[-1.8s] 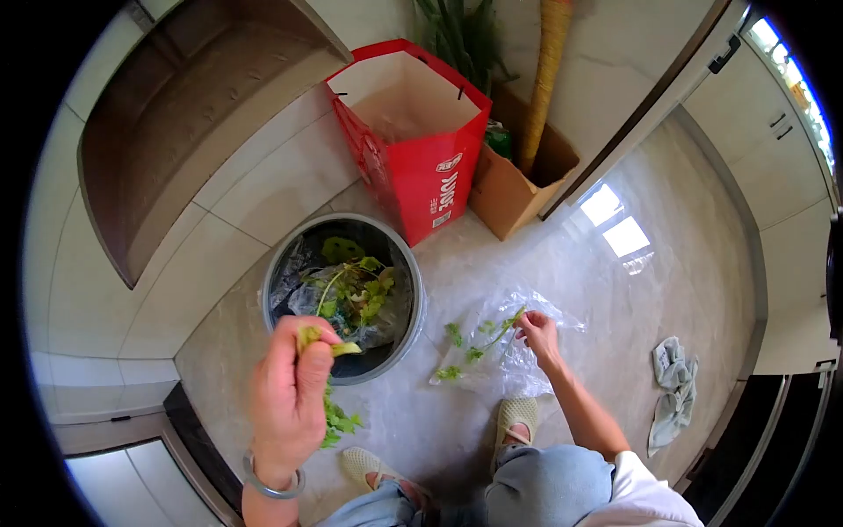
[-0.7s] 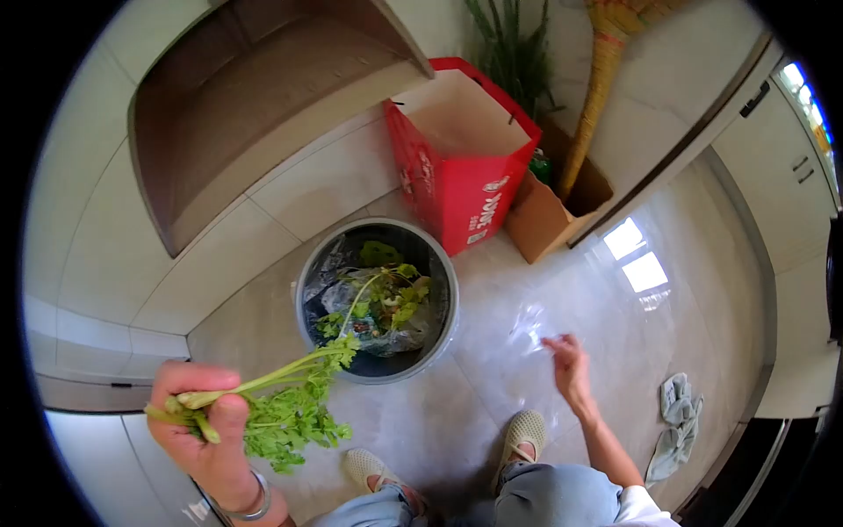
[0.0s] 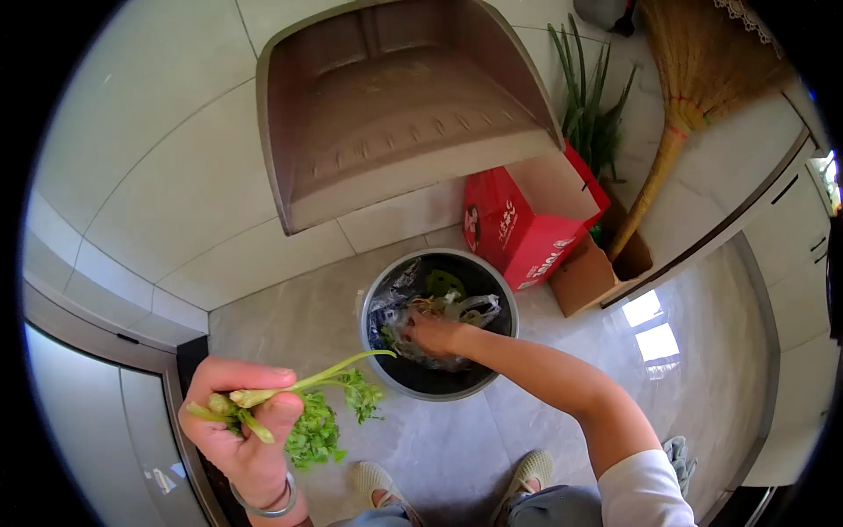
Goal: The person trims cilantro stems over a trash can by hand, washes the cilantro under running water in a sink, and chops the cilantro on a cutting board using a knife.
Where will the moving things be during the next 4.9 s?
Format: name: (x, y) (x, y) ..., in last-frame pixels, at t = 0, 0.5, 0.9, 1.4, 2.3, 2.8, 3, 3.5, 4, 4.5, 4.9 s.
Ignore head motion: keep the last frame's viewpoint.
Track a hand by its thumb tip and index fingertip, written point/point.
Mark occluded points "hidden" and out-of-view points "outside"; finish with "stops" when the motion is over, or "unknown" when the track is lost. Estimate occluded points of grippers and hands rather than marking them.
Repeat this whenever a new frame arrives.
crumpled clear plastic bag with leaf scraps: (435, 329) (420, 330) (425, 323) (437, 287) (437, 287) hidden hidden hidden hidden hidden hidden
large bunch of cilantro: (292, 415) (293, 410) (315, 388) (366, 266) hidden hidden hidden hidden hidden hidden hidden
left hand: (285, 395)/(259, 375) (303, 373)/(280, 360) (331, 343)/(319, 330) (435, 216)/(422, 212) unknown
right hand: (423, 345)/(403, 330) (433, 346)/(418, 324) (452, 339)/(454, 327) (451, 241)/(423, 219) unknown

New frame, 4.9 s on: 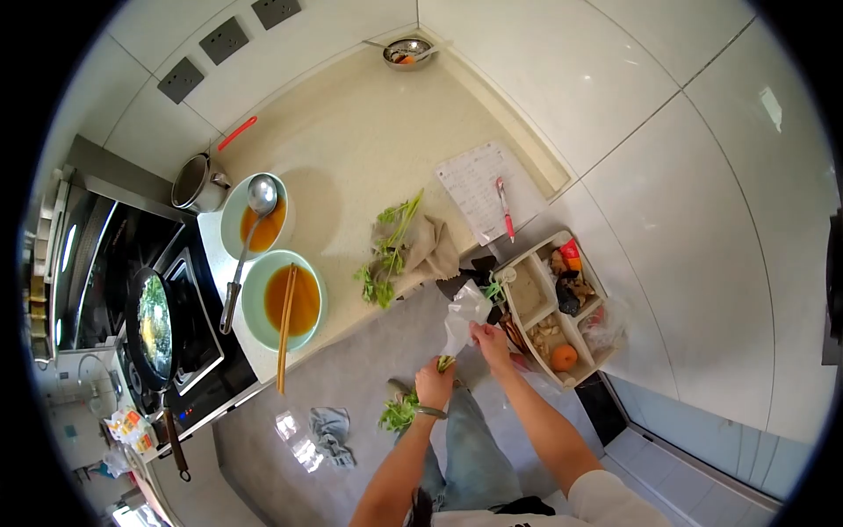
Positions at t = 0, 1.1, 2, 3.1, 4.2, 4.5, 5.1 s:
large bunch of cilantro: (411, 399) (397, 404) (389, 383) (399, 444) outside outside outside
clear plastic food storage bag: (465, 319) (473, 361) (474, 350) (473, 371) outside outside (486, 520)
left hand: (454, 362)/(442, 363) (437, 352)/(435, 357) (442, 350)/(433, 351) (455, 414)/(444, 417) outside outside outside
right hand: (471, 327)/(471, 338) (491, 340)/(488, 356) (506, 375)/(513, 366) (489, 315)/(486, 321) outside outside outside/(511, 526)

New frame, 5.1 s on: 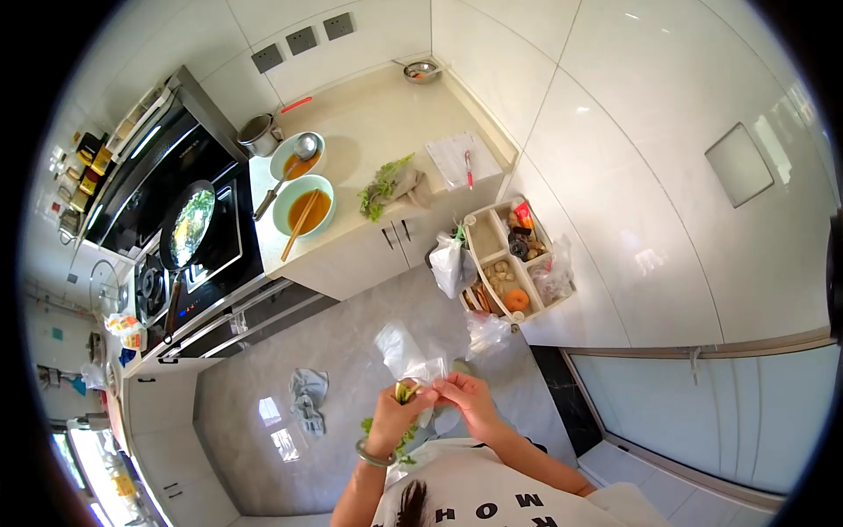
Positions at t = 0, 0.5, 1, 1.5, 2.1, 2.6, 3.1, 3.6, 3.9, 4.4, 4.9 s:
large bunch of cilantro: (399, 415) (386, 406) (465, 377) (487, 397) (513, 353) (507, 392) (483, 379) (466, 366) (486, 339) (482, 358) (458, 356)
clear plastic food storage bag: (408, 356) (466, 353) (469, 322) (445, 345) (450, 359) (457, 307) (473, 313) (468, 322) (486, 338) (473, 325) (454, 358)
left hand: (431, 393)/(421, 399) (385, 363)/(385, 367) (446, 351)/(458, 344) (474, 364)/(471, 345) (433, 370)/(430, 350) (427, 328)/(433, 295) (450, 389)/(465, 357) (488, 372)/(456, 343) (504, 408)/(530, 402) (382, 362)/(381, 350) (433, 391)/(436, 382)
right hand: (440, 384)/(434, 384) (530, 330)/(529, 341) (459, 392)/(456, 330) (464, 375)/(455, 347) (494, 353)/(477, 349) (474, 376)/(458, 379) (489, 310)/(475, 306) (464, 322)/(459, 299) (475, 311)/(476, 284) (536, 263)/(518, 274) (465, 308)/(462, 306)

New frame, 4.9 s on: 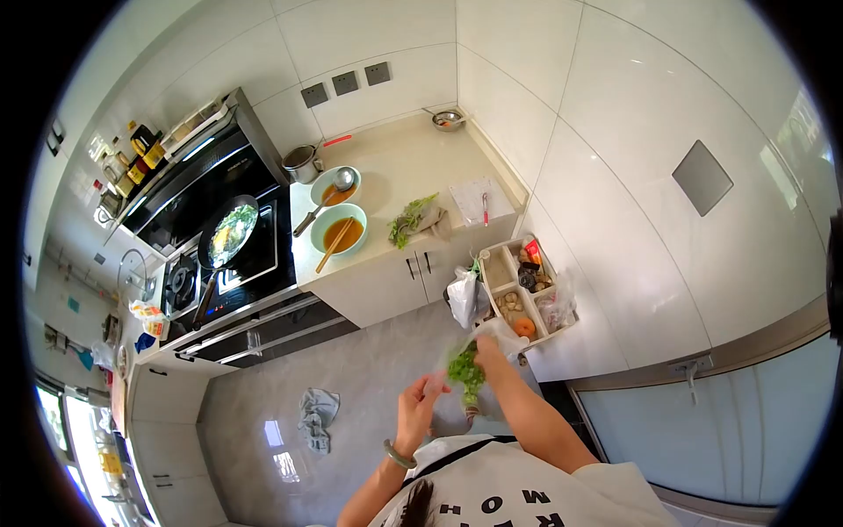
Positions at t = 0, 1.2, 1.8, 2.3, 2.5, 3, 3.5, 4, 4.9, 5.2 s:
large bunch of cilantro: (466, 372) (402, 371) (414, 374) (415, 360) (423, 352) (445, 387) (448, 374) (482, 370) (483, 330) (468, 354)
clear plastic food storage bag: (461, 366) (408, 368) (420, 371) (422, 359) (428, 353) (448, 384) (455, 373) (482, 369) (482, 332) (470, 353)
left hand: (439, 383)/(443, 378) (351, 358)/(345, 350) (371, 352)/(371, 350) (365, 358)/(364, 353) (366, 353)/(364, 348) (386, 369)/(385, 363) (410, 366)/(406, 361) (445, 359)/(441, 343) (487, 328)/(492, 317) (476, 333)/(477, 323)
right hand: (475, 328)/(473, 328) (453, 346)/(461, 338) (470, 358)/(473, 354) (474, 359)/(479, 350) (480, 350)/(483, 345) (493, 366)/(494, 359) (510, 372)/(513, 365) (521, 375)/(520, 373) (478, 343)/(479, 330) (484, 329)/(475, 337)

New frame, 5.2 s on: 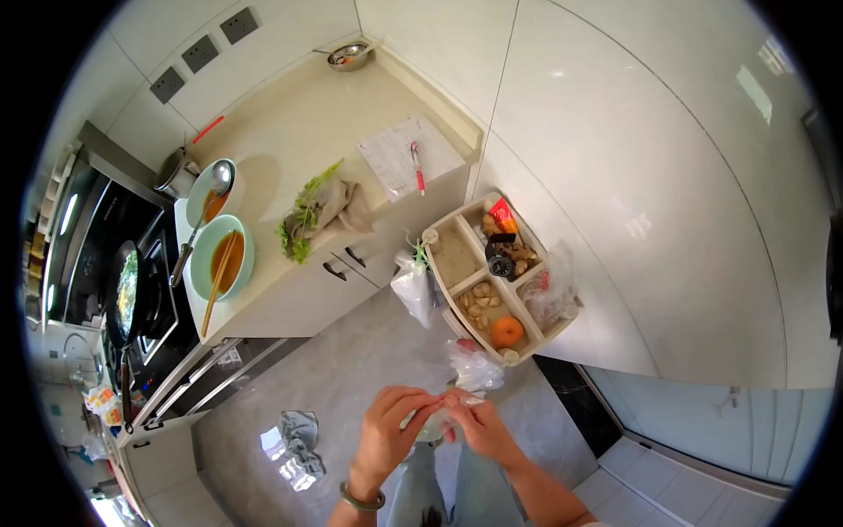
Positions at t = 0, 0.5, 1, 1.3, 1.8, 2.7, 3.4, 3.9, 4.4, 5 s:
large bunch of cilantro: (432, 422) (449, 358) (453, 371) (456, 367) (457, 374) (457, 248) stops
small cilantro sprig: (304, 211) (304, 211) (304, 211) (304, 211) (304, 211) (304, 211) (304, 211) (314, 191) (323, 176) (438, 408)
clear plastic food storage bag: (435, 419) (447, 367) (452, 378) (456, 374) (452, 375) (450, 244) stops
left hand: (435, 412)/(433, 399) (440, 406)/(434, 389) (446, 398)/(450, 390) (446, 391)/(453, 384) (425, 337)/(432, 332) (459, 259)/(459, 230) (453, 265)/(455, 242) (326, 184)/(321, 171) (322, 181)/(319, 167) (423, 409)/(425, 404)
right hand: (448, 400)/(435, 409) (461, 393)/(450, 373) (460, 403)/(471, 371) (461, 399)/(464, 376) (458, 429)/(461, 394) (441, 314)/(440, 285) (491, 347)/(487, 336) (495, 374)/(490, 366) (500, 384)/(494, 377) (443, 385)/(438, 366)

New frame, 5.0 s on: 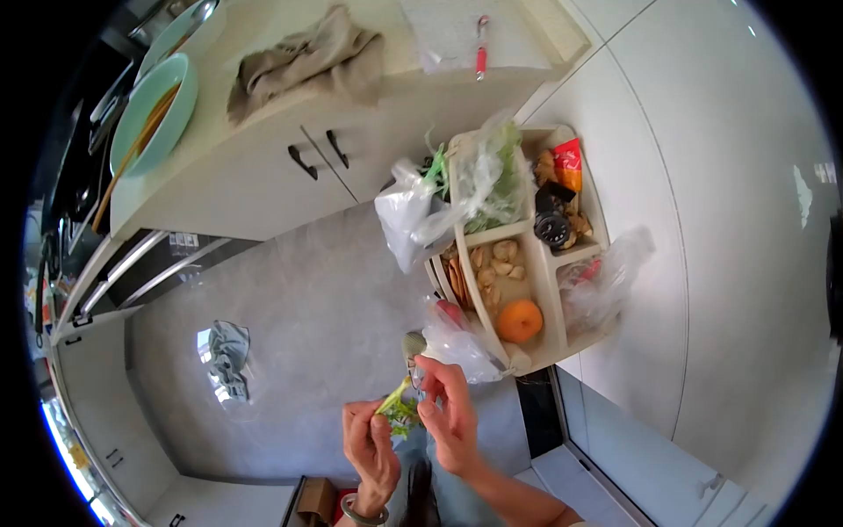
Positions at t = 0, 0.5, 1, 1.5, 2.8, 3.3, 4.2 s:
small cilantro sprig: (398, 407) (370, 464) outside hidden hidden hidden hidden
left hand: (378, 416)/(382, 406) (350, 473)/(342, 458) outside unknown
right hand: (422, 397)/(421, 361) (363, 469)/(361, 458) outside unknown

